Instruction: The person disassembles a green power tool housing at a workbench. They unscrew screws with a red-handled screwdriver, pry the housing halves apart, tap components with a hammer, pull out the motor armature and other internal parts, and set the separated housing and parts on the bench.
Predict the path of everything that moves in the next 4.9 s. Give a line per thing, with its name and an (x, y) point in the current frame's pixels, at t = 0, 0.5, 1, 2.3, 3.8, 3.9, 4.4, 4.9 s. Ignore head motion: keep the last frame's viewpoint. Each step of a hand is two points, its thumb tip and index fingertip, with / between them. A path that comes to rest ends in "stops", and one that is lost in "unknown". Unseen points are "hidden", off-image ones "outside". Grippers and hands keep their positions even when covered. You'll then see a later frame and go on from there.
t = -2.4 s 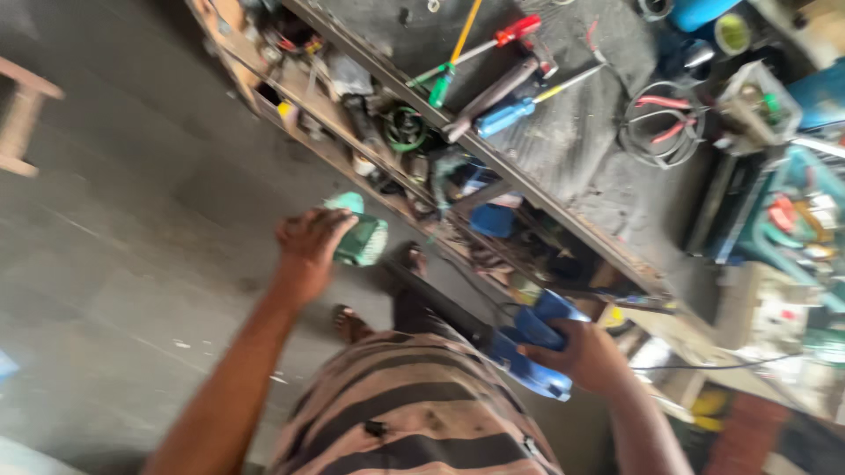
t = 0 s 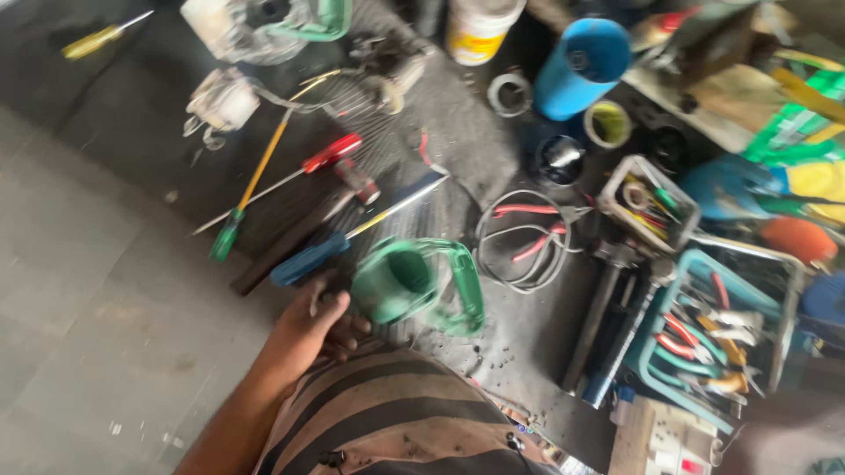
green plastic motor housing: (409, 284) (408, 268) (350, 288) (337, 277) (422, 246) (422, 247) (422, 222) (416, 254)
large blue-handled screwdriver: (346, 237) (346, 237) (346, 237) (346, 237) (346, 237) (367, 225) (359, 229) (353, 219)
left hand: (339, 297)/(343, 286) (259, 305)/(270, 281) (125, 305)/(147, 287) (199, 295)/(217, 277) (354, 251)/(357, 218) (341, 246)/(344, 215) (333, 245)/(315, 227) (326, 237)/(306, 226)

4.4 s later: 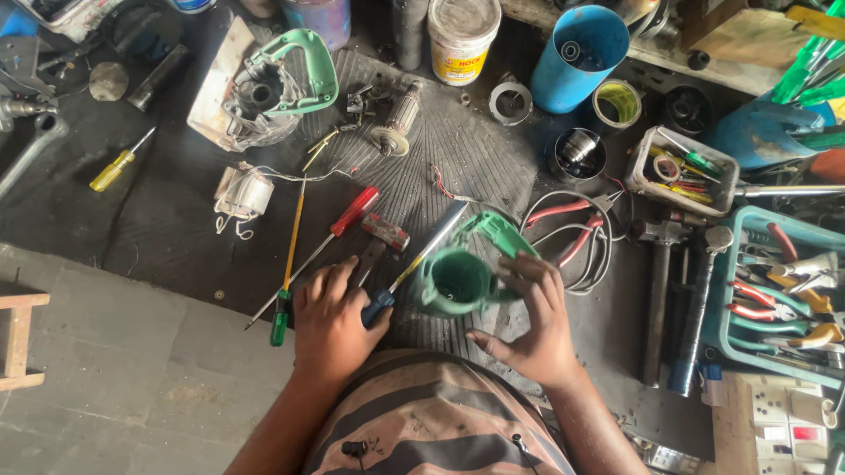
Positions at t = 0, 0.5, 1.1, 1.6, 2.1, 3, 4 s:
green plastic motor housing: (469, 270) (470, 304) (473, 296) (470, 298) (471, 293) (477, 268) (450, 221)
large blue-handled screwdriver: (400, 278) (392, 273) (376, 273) (155, 201) (160, 196) stops
white motor stator with wires: (243, 193) (243, 193) (243, 193) (243, 193) (243, 193) (396, 319) (461, 348)
left hand: (387, 312)/(366, 300) (379, 307)/(356, 301) (342, 310)/(323, 301) (157, 234)/(128, 233) (259, 214)/(199, 174) (404, 346)/(368, 278) (439, 381)/(455, 367)
right hand: (471, 334)/(499, 274) (476, 353)/(503, 309) (476, 353)/(505, 307) (477, 358)/(506, 312) (475, 347)/(507, 305) (464, 344)/(478, 319) (496, 347)/(449, 315)

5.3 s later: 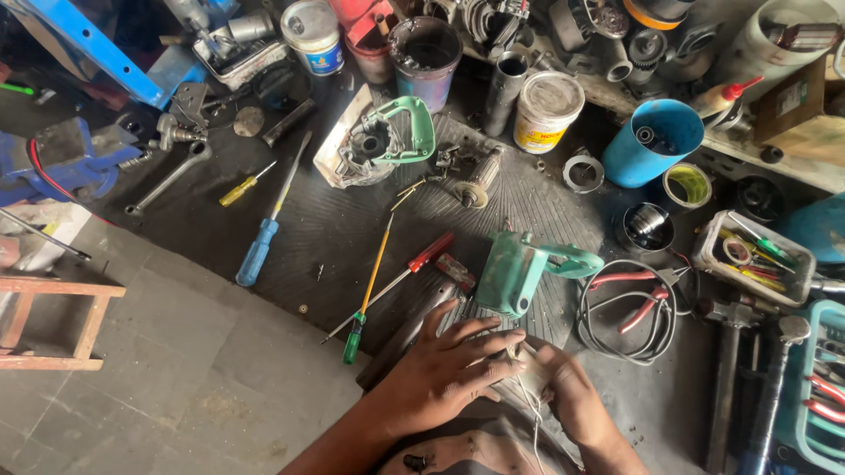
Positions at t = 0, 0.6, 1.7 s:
white motor stator with wires: (518, 369) (466, 354) (282, 196)
left hand: (498, 396)/(521, 365) (428, 359)/(457, 319) (299, 83)/(291, 84)
right hand: (551, 350)/(520, 339) (505, 352)/(480, 334) (394, 390)/(411, 366)

